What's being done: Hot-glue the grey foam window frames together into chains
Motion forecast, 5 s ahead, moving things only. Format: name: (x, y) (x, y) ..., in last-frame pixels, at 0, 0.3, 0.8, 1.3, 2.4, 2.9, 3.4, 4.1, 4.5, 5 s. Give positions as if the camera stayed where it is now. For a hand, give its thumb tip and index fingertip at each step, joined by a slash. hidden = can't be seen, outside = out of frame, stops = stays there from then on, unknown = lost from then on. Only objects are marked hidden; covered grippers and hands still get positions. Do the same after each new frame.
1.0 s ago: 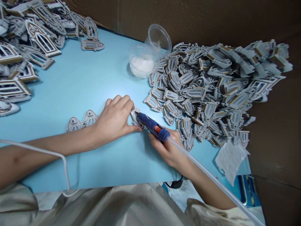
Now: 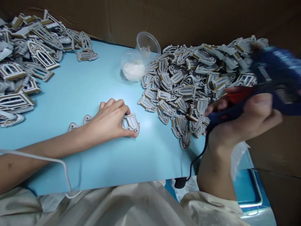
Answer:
blue hot glue gun: (275, 78) (216, 103) (163, 120) (145, 123) (140, 128) (138, 128) stops
grey foam arched window frame: (133, 124) (140, 113) stops
left hand: (135, 133)/(128, 117) (129, 111)/(128, 115) (129, 116)/(123, 108) (119, 128)/(120, 111) (124, 128)/(122, 112) stops
right hand: (251, 91)/(245, 98) (202, 110)/(192, 108) (158, 126)/(156, 134) (145, 133)/(133, 135) (138, 135)/(148, 142) (136, 135)/(144, 141) (137, 135)/(146, 142) (137, 136)/(147, 143) stops

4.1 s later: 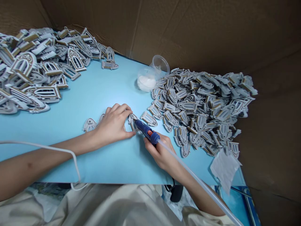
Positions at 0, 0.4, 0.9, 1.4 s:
blue hot glue gun: (147, 132) (147, 132) (147, 131) (259, 108)
right hand: (145, 138)/(154, 145) (145, 138)/(154, 145) (144, 139)/(153, 146) (248, 109)/(231, 113)

